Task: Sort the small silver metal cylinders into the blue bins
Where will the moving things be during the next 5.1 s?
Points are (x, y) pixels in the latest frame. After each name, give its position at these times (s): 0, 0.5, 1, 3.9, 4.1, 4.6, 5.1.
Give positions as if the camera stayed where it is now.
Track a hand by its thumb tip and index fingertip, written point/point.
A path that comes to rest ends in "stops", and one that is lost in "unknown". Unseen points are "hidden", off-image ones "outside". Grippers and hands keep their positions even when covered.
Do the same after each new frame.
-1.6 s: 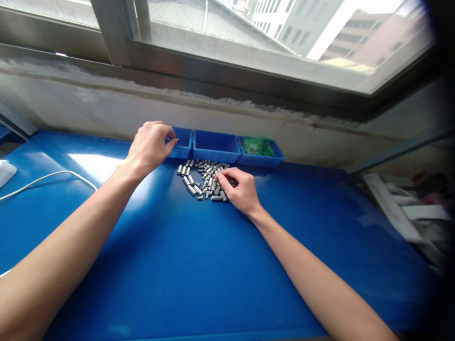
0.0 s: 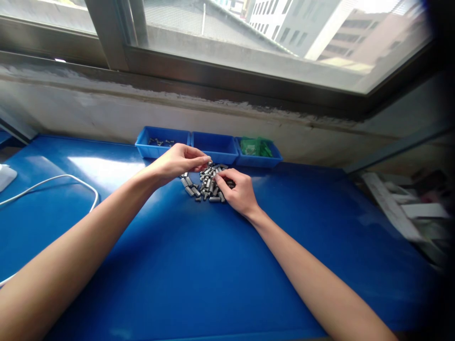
small silver metal cylinder: (210, 160) (211, 161) (185, 140) hidden hidden hidden hidden
left hand: (216, 161)/(209, 168) (219, 163)/(207, 170) (190, 143)/(184, 139) (199, 174)/(202, 174) (198, 173)/(203, 173) (200, 171)/(202, 170) (202, 178)/(202, 163)
right hand: (216, 176)/(215, 181) (216, 176)/(215, 182) (217, 176)/(215, 181) (211, 340)/outside (228, 160)/(230, 171) (232, 165)/(231, 174) (225, 166)/(223, 172)

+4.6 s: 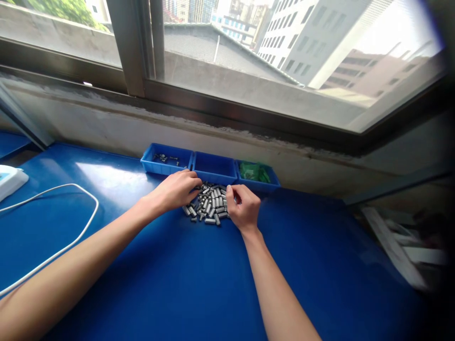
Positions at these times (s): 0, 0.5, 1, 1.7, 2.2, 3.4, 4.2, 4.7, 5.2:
small silver metal cylinder: hidden hidden hidden hidden hidden (204, 187) (187, 173) (158, 155) hidden
left hand: (198, 190)/(200, 188) (199, 197)/(201, 182) (193, 190)/(199, 183) (192, 191)/(197, 186) (192, 191)/(197, 187) (197, 199)/(201, 190) (189, 178)/(189, 171) (161, 155)/(159, 156) (189, 185)/(187, 188)
right hand: (229, 187)/(227, 196) (222, 187)/(220, 193) (207, 194)/(204, 188) (202, 196)/(198, 196) (202, 196)/(197, 193) (204, 188)/(209, 186) (204, 188)/(206, 181) (206, 194)/(203, 191) (201, 193)/(195, 193)

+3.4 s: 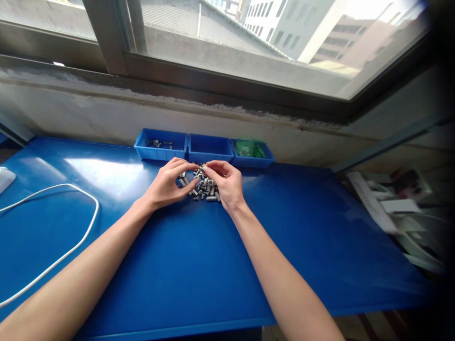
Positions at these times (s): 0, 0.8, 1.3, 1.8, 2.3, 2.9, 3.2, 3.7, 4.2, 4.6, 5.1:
small silver metal cylinder: (203, 167) (185, 154) (152, 139) hidden hidden hidden hidden hidden hidden hidden hidden
small silver metal cylinder: hidden hidden hidden hidden (201, 165) (193, 166) (160, 143) hidden hidden hidden hidden
left hand: (197, 179)/(200, 170) (187, 159)/(186, 153) (156, 139)/(154, 141) (188, 167)/(186, 170) (190, 171)/(193, 160) (193, 172)/(192, 172) (163, 142)/(165, 147) (168, 143)/(171, 152) (181, 156)/(181, 163) (189, 169)/(192, 161) (196, 171)/(198, 166)
right hand: (203, 168)/(208, 165) (203, 167)/(204, 161) (205, 174)/(202, 172) (200, 175)/(194, 175) (201, 164)/(203, 162) (196, 164)/(204, 162) (200, 173)/(194, 168) (199, 175)/(192, 174) (198, 176)/(195, 179) (203, 161)/(207, 159) (198, 164)/(203, 161)

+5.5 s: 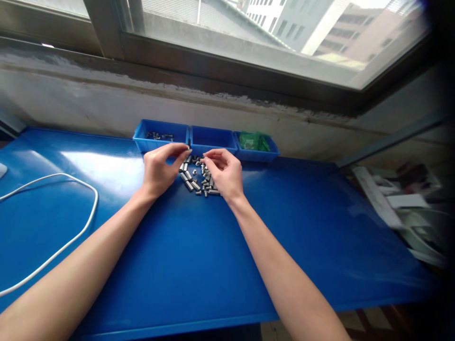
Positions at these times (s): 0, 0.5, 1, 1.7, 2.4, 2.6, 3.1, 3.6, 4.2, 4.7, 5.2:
small silver metal cylinder: (189, 149) (164, 136) hidden hidden hidden hidden hidden hidden hidden hidden hidden
small silver metal cylinder: hidden hidden hidden (207, 156) (201, 160) (199, 161) (173, 140) hidden hidden hidden hidden
left hand: (189, 152)/(188, 150) (168, 137)/(162, 136) (186, 150)/(183, 153) (194, 165)/(197, 155) (201, 170)/(200, 164) (199, 169)/(199, 164) (177, 140)/(176, 146) (172, 138)/(174, 143) (190, 157)/(191, 157) (198, 169)/(200, 158) (197, 167)/(197, 165)
right hand: (204, 157)/(206, 157) (203, 170)/(193, 165) (202, 170)/(191, 170) (207, 153)/(209, 154) (199, 157)/(204, 155) (199, 157)/(205, 156) (206, 161)/(200, 158) (201, 170)/(195, 167) (202, 156)/(203, 158) (208, 154)/(211, 153) (200, 159)/(201, 160)

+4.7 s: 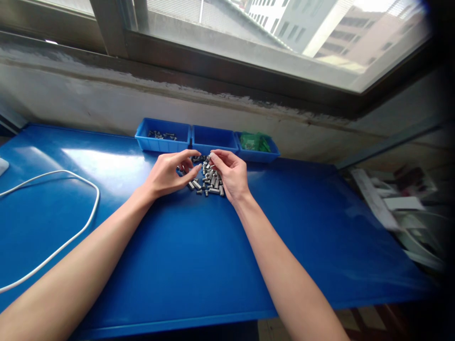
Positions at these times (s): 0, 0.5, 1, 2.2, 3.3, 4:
small silver metal cylinder: (210, 154) (201, 160) (165, 134) hidden hidden hidden
small silver metal cylinder: hidden hidden hidden hidden (205, 158) (196, 155)
left hand: (200, 169)/(201, 157) (199, 166)/(199, 164) (172, 133)/(168, 140) (191, 157)/(190, 160) (199, 166)/(199, 159) (196, 157)/(197, 155)
right hand: (210, 154)/(212, 153) (202, 158)/(203, 159) (208, 166)/(204, 166) (205, 169)/(197, 166) (205, 157)/(208, 153) (202, 157)/(203, 151)

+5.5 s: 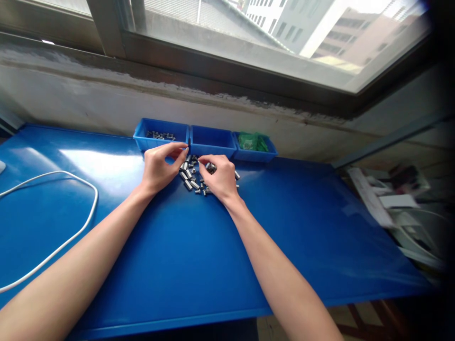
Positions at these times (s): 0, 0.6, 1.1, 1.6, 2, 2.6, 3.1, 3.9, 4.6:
small silver metal cylinder: (199, 161) (203, 157) (195, 154) (171, 138) hidden hidden hidden hidden hidden
small silver metal cylinder: hidden hidden hidden hidden hidden hidden hidden (199, 160) (174, 138)
left hand: (189, 151)/(189, 148) (198, 167)/(204, 157) (193, 158)/(194, 155) (176, 140)/(169, 137) (188, 152)/(187, 151) (189, 154)/(189, 155) (190, 155)/(190, 156) (201, 165)/(201, 164) (178, 139)/(174, 136)
right hand: (202, 164)/(197, 162) (201, 157)/(204, 154) (203, 156)/(205, 152) (202, 173)/(194, 174) (202, 171)/(195, 170) (203, 172)/(195, 171) (204, 172)/(194, 171) (201, 159)/(214, 150) (204, 179)/(201, 176)

